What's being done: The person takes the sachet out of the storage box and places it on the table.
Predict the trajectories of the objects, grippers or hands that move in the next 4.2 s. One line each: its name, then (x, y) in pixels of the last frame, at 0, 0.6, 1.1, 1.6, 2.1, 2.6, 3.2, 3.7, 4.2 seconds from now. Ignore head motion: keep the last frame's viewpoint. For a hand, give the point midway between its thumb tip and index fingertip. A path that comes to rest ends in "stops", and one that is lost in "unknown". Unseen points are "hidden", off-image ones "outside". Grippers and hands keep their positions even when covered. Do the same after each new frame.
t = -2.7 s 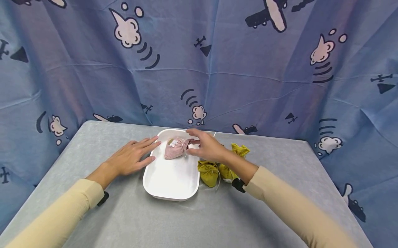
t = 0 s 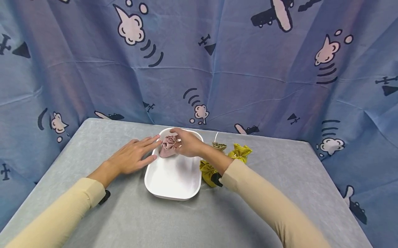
pink drawstring sachet: (169, 146) (169, 145) (169, 146) (171, 146) (174, 138) (187, 137) (210, 134) (242, 135) (258, 146)
right hand: (179, 141) (178, 139) (179, 140) (178, 137) (180, 130) (193, 127) (219, 124) (251, 126) (269, 137)

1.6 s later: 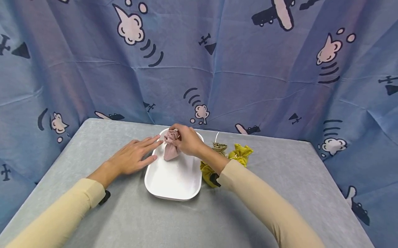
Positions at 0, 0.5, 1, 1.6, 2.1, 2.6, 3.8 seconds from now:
pink drawstring sachet: (172, 146) (174, 138) (187, 137) (210, 134) (242, 135) (259, 147) (258, 167)
right hand: (178, 137) (180, 131) (194, 127) (219, 124) (252, 126) (270, 137) (267, 158)

